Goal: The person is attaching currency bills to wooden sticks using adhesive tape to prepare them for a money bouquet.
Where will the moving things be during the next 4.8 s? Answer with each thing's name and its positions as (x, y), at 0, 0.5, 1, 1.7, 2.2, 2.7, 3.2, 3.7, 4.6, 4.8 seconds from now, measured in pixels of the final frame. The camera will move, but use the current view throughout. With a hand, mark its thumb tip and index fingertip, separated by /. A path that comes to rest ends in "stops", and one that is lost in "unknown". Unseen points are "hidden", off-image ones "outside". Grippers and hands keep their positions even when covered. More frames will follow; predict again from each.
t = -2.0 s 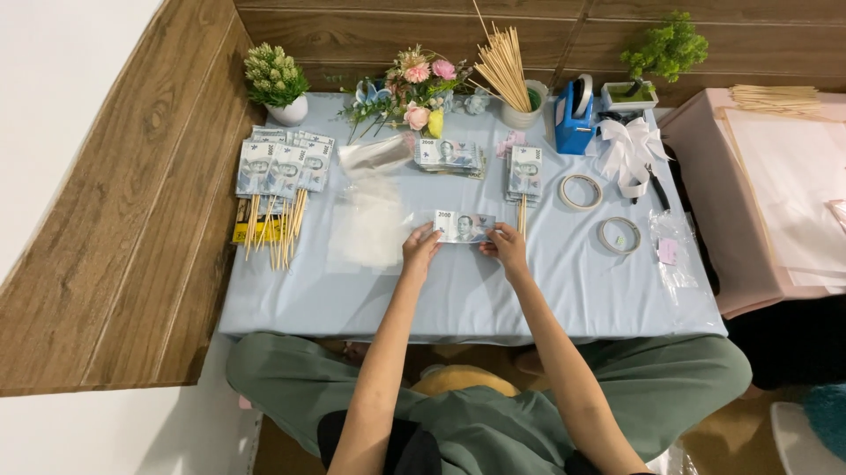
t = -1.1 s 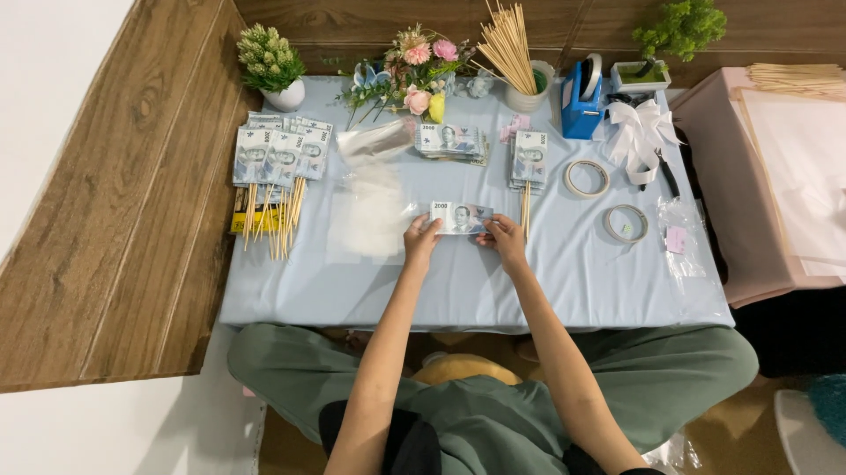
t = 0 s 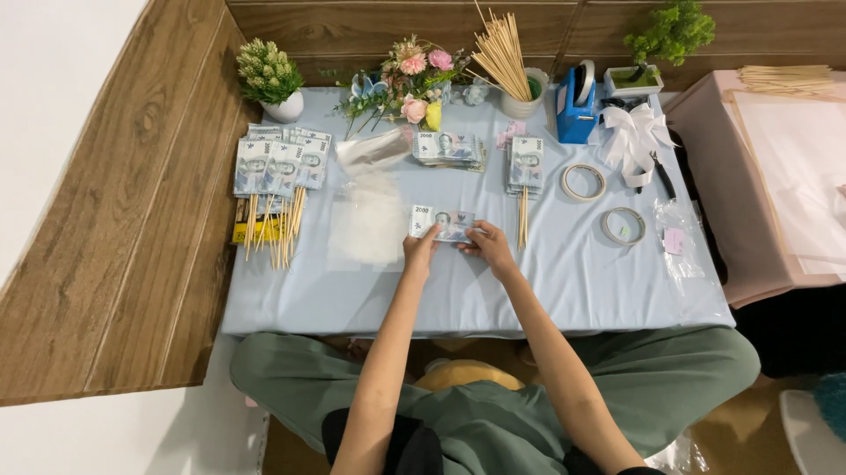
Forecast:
left hand: (444, 221)/(431, 223) (463, 217)/(449, 217) (463, 217)/(449, 216) (466, 219)/(452, 218) (458, 217)/(450, 221) (471, 220)/(459, 227) (434, 216)/(426, 215) stops

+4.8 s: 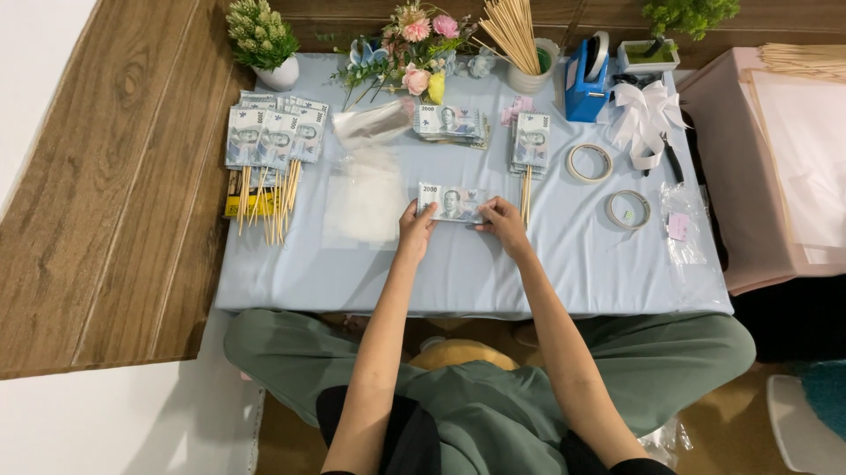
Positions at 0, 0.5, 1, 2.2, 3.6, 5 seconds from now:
banknote in clear sleeve: (452, 203) (450, 202) (449, 200) (485, 166) (463, 210) (458, 199)
left hand: (438, 201)/(431, 194) (437, 201)/(430, 195) (436, 198)/(426, 193) (447, 208)/(432, 183) (452, 235)/(454, 207) (447, 236)/(448, 221)
right hand: (480, 207)/(481, 211) (485, 202)/(482, 208) (485, 203)/(481, 201) (494, 196)/(495, 196) (475, 234)/(484, 221) (479, 229)/(477, 217)

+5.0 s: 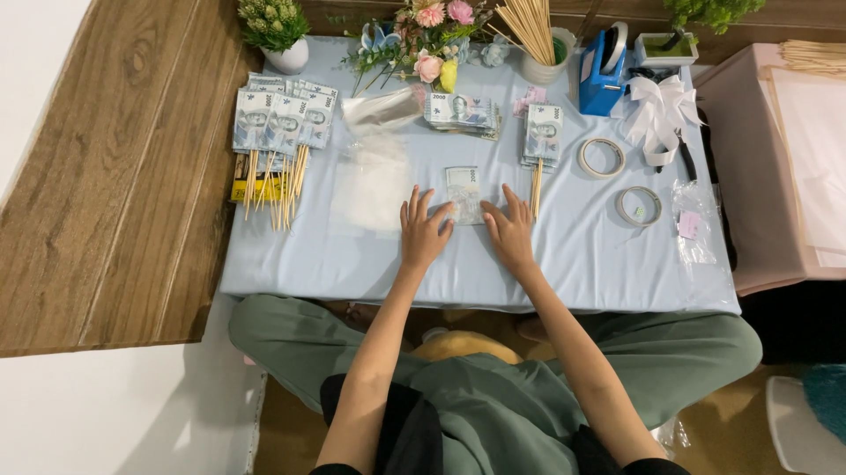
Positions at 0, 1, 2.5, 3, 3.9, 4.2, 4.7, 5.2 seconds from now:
wooden stick: hidden hidden hidden outside (473, 196) stops
left hand: (451, 220)/(452, 206) (450, 208)/(461, 194) (459, 204)/(463, 187) (459, 201)/(463, 187) (462, 200)/(459, 188) (458, 195)/(459, 179) stops
right hand: (483, 215)/(481, 203) (485, 213)/(488, 196) (540, 45)/(537, 29) outside (477, 212)/(472, 202) (473, 213)/(469, 198) stops

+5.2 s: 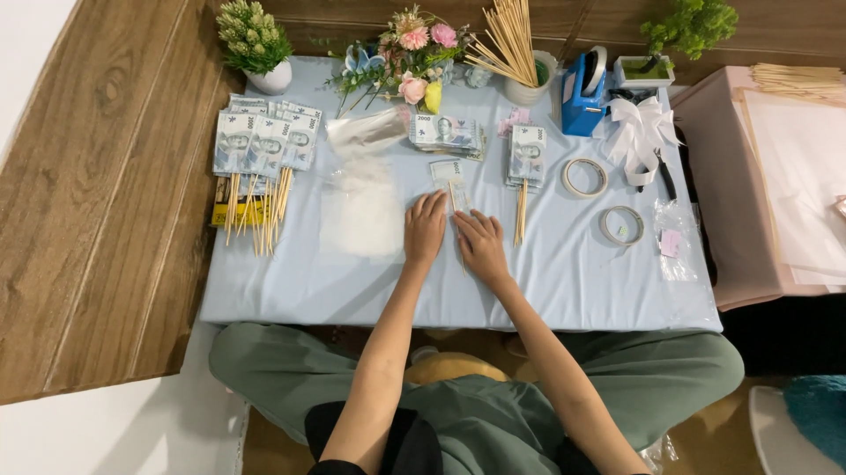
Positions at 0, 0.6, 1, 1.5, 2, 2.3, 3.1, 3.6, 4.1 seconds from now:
piece of clear tape: hidden hidden hidden hidden hidden hidden hidden (597, 114) (590, 129)
left hand: (442, 210)/(446, 196) (445, 212)/(447, 196) (446, 215)/(454, 200) (452, 216)/(455, 199) stops
right hand: (460, 234)/(452, 216) (459, 235)/(454, 219) (459, 235)/(455, 219) (456, 236)/(455, 218) (464, 230)/(461, 215) (563, 177)/(559, 165) (591, 101)/(594, 103) (593, 112)/(612, 122) (589, 133)/(586, 144)

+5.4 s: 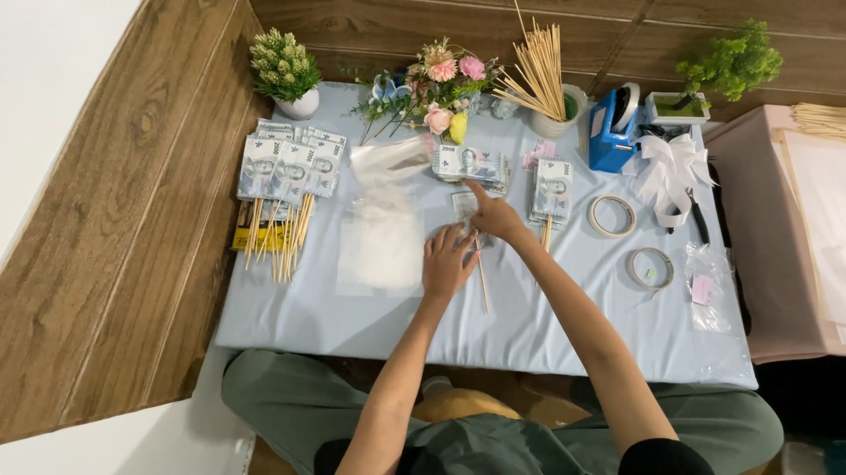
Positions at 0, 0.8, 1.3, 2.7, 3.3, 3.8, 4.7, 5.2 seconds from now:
piece of clear tape: hidden hidden hidden (622, 142) (627, 156) (508, 214) (477, 236) (476, 237)
right hand: (476, 220)/(465, 183) (476, 221)/(482, 202) (475, 219)/(483, 198) (622, 139)/(630, 145) (619, 165)/(623, 166) (513, 221)/(508, 210) (480, 234)/(472, 196) (475, 240)/(475, 193)

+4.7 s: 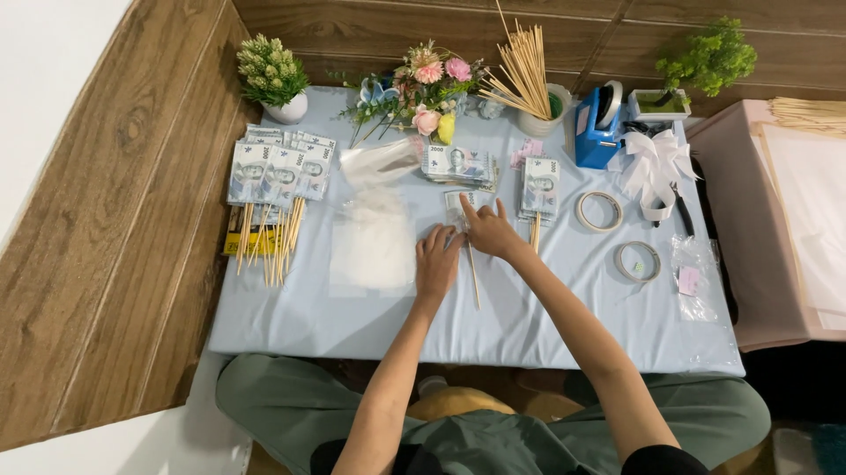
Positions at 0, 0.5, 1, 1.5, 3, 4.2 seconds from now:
banknote in clear sleeve: (463, 218) (463, 218) (463, 218) (463, 221) (537, 188) (537, 188)
wooden stick: (472, 261) (472, 261) (472, 262) (475, 253) (533, 237) (533, 237)
empty clear plastic sleeve: hidden hidden hidden (374, 249) (392, 251) (368, 239)
left hand: (457, 247)/(463, 236) (456, 248)/(461, 241) (455, 250)/(454, 244) (429, 247)/(427, 227) (386, 231)/(387, 214) (353, 242)/(354, 241)
right hand: (470, 234)/(461, 198) (465, 240)/(463, 195) (473, 276)/(487, 281) (489, 279)/(492, 277) (467, 268)/(463, 252) (469, 263)/(465, 252)

